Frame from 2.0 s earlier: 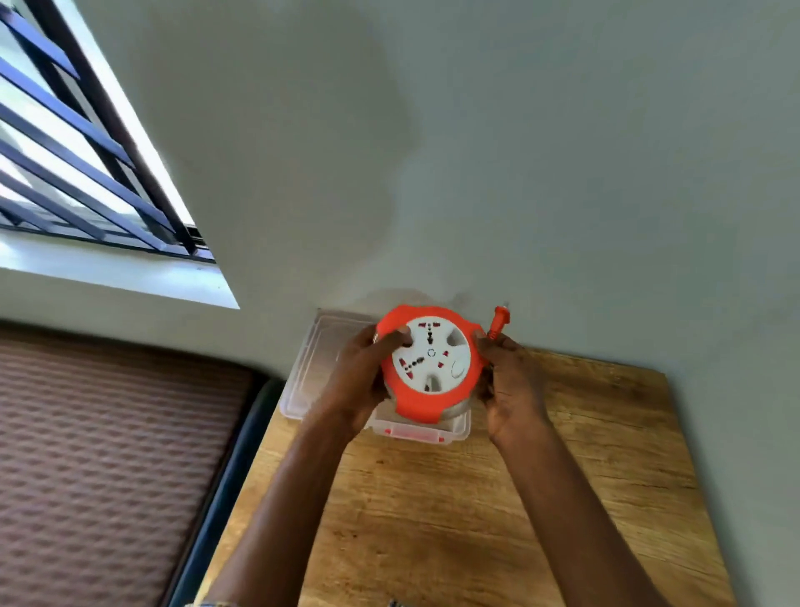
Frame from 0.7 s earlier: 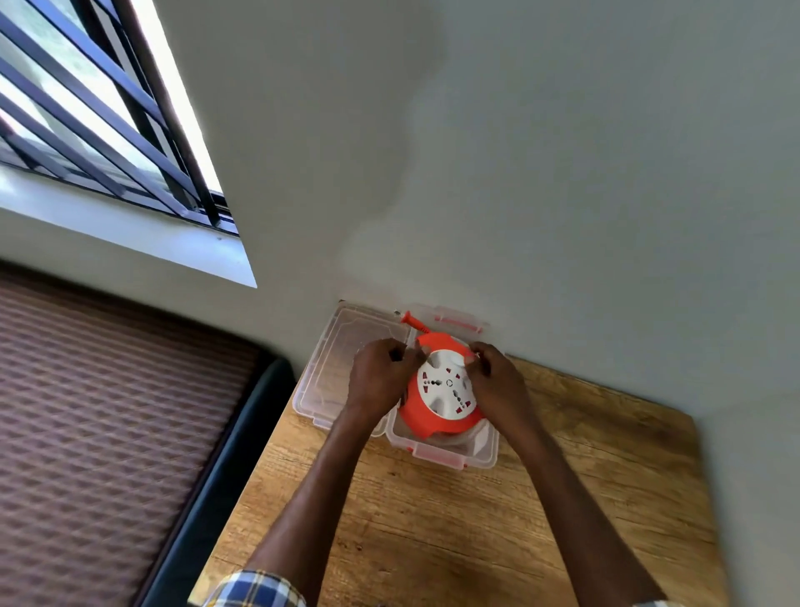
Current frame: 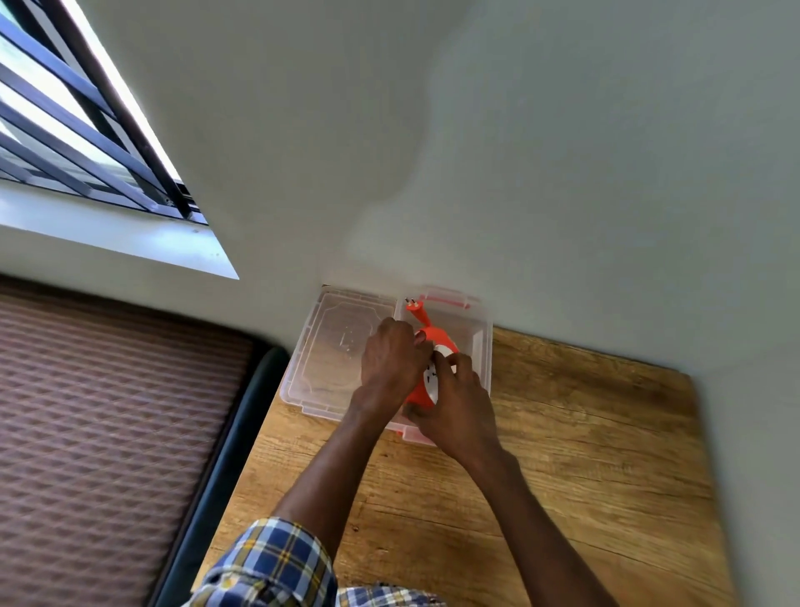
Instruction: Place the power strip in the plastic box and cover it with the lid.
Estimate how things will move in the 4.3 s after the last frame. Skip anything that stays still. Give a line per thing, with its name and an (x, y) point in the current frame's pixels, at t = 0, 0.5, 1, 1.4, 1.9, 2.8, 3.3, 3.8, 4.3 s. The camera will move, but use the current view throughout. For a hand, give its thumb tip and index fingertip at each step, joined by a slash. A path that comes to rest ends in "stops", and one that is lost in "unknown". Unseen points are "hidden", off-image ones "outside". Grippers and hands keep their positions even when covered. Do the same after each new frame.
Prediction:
round red and white power strip: (432, 367) (425, 369) (406, 379) (383, 391) (383, 391) (506, 434) (506, 440) (503, 434) (503, 434)
clear plastic box with red latches: (448, 367) (448, 367) (448, 367) (448, 367) (428, 376) (520, 425) (521, 439) stops
left hand: (423, 333)/(414, 345) (411, 339)/(407, 327) (356, 346)/(354, 329) (298, 368)/(270, 361) (358, 354)/(351, 355) (485, 366)/(484, 367) (499, 370)/(495, 378) (337, 370)/(303, 356) (300, 376)/(289, 385)
right hand: (397, 402)/(431, 349) (388, 395)/(418, 356) (381, 373)/(390, 346) (328, 376)/(326, 349) (403, 325)/(409, 296) (588, 411)/(586, 416) (593, 457)/(607, 461) (395, 353)/(389, 337) (355, 353)/(371, 342)

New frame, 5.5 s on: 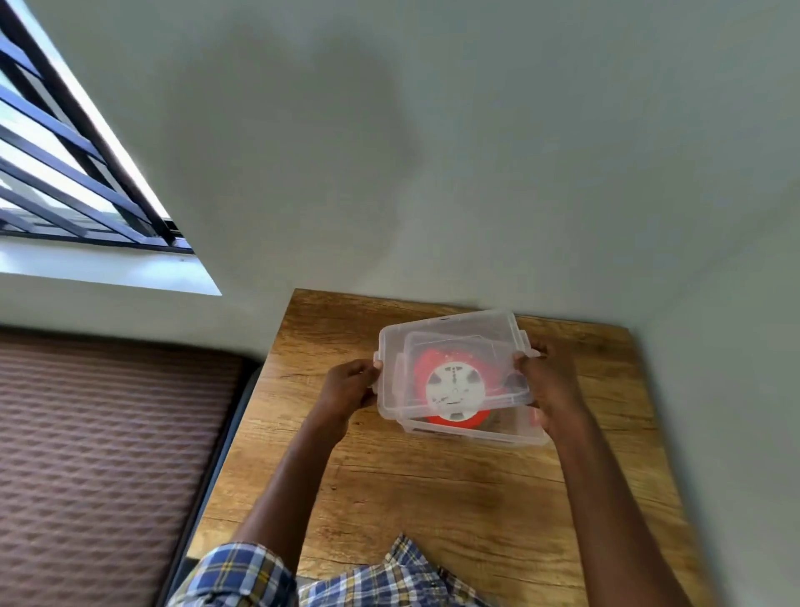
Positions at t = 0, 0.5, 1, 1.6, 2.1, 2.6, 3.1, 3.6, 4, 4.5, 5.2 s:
round red and white power strip: (454, 388) (454, 388) (454, 388) (454, 388) (454, 388) (454, 388) (454, 388) (454, 388) (454, 388) (454, 388) (387, 371)
clear plastic box with red latches: (470, 395) (470, 395) (470, 395) (471, 392) (477, 395) (480, 393) (484, 392) (473, 389) (473, 390) (476, 391) (390, 363)
clear plastic lid: (454, 364) (476, 383) (475, 386) (471, 388) (476, 388) (479, 389) (483, 387) (473, 386) (474, 387) (476, 387) (390, 359)
left hand: (377, 365)/(385, 370) (404, 368)/(402, 380) (412, 365)/(396, 358) (413, 371)/(409, 388) (408, 375)/(395, 385) (408, 378)/(397, 383) (433, 363)/(414, 347) (567, 370)/(550, 375) (573, 378)/(543, 381) (579, 358)/(562, 378) (359, 326)/(356, 349)
right hand: (513, 355)/(521, 341) (541, 394)/(551, 381) (537, 400)/(553, 384) (538, 405)/(538, 391) (414, 352)/(398, 327) (404, 366)/(388, 357) (484, 338)/(482, 317) (546, 392)/(539, 409) (541, 408)/(552, 404) (546, 410)/(557, 407) (413, 377)/(438, 352)

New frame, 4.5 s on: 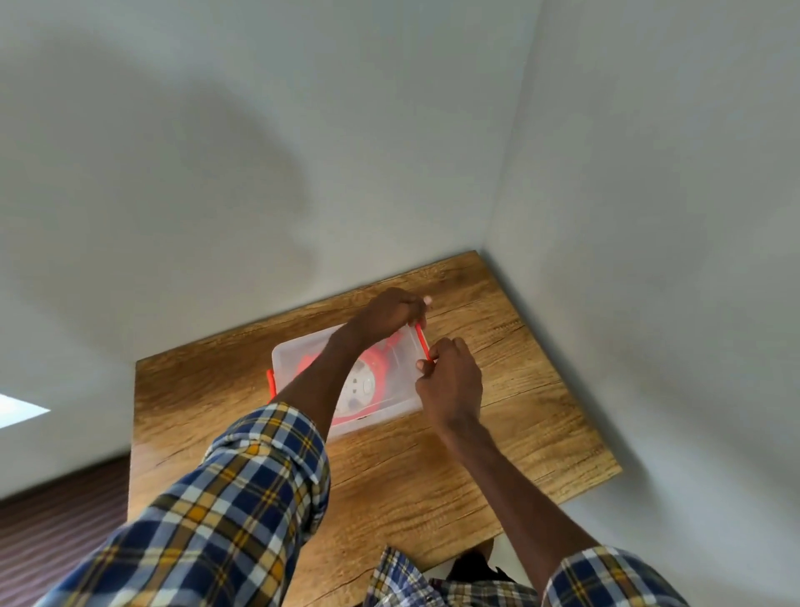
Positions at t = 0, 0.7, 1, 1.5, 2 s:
round red and white power strip: (354, 384) (264, 402) (184, 406) (157, 402) (132, 427)
clear plastic box with red latches: (351, 379) (258, 395) (175, 400) (147, 395) (130, 416)
clear plastic lid: (351, 375) (257, 392) (173, 395) (144, 391) (122, 409)
left hand: (429, 302)/(423, 327) (213, 372)/(222, 397) (126, 397)/(144, 423) (109, 395)/(121, 422) (152, 337)/(120, 312)
right hand: (421, 362)/(430, 355) (288, 396)/(306, 358) (214, 381)/(221, 355) (196, 371)/(204, 347) (237, 314)/(235, 290)

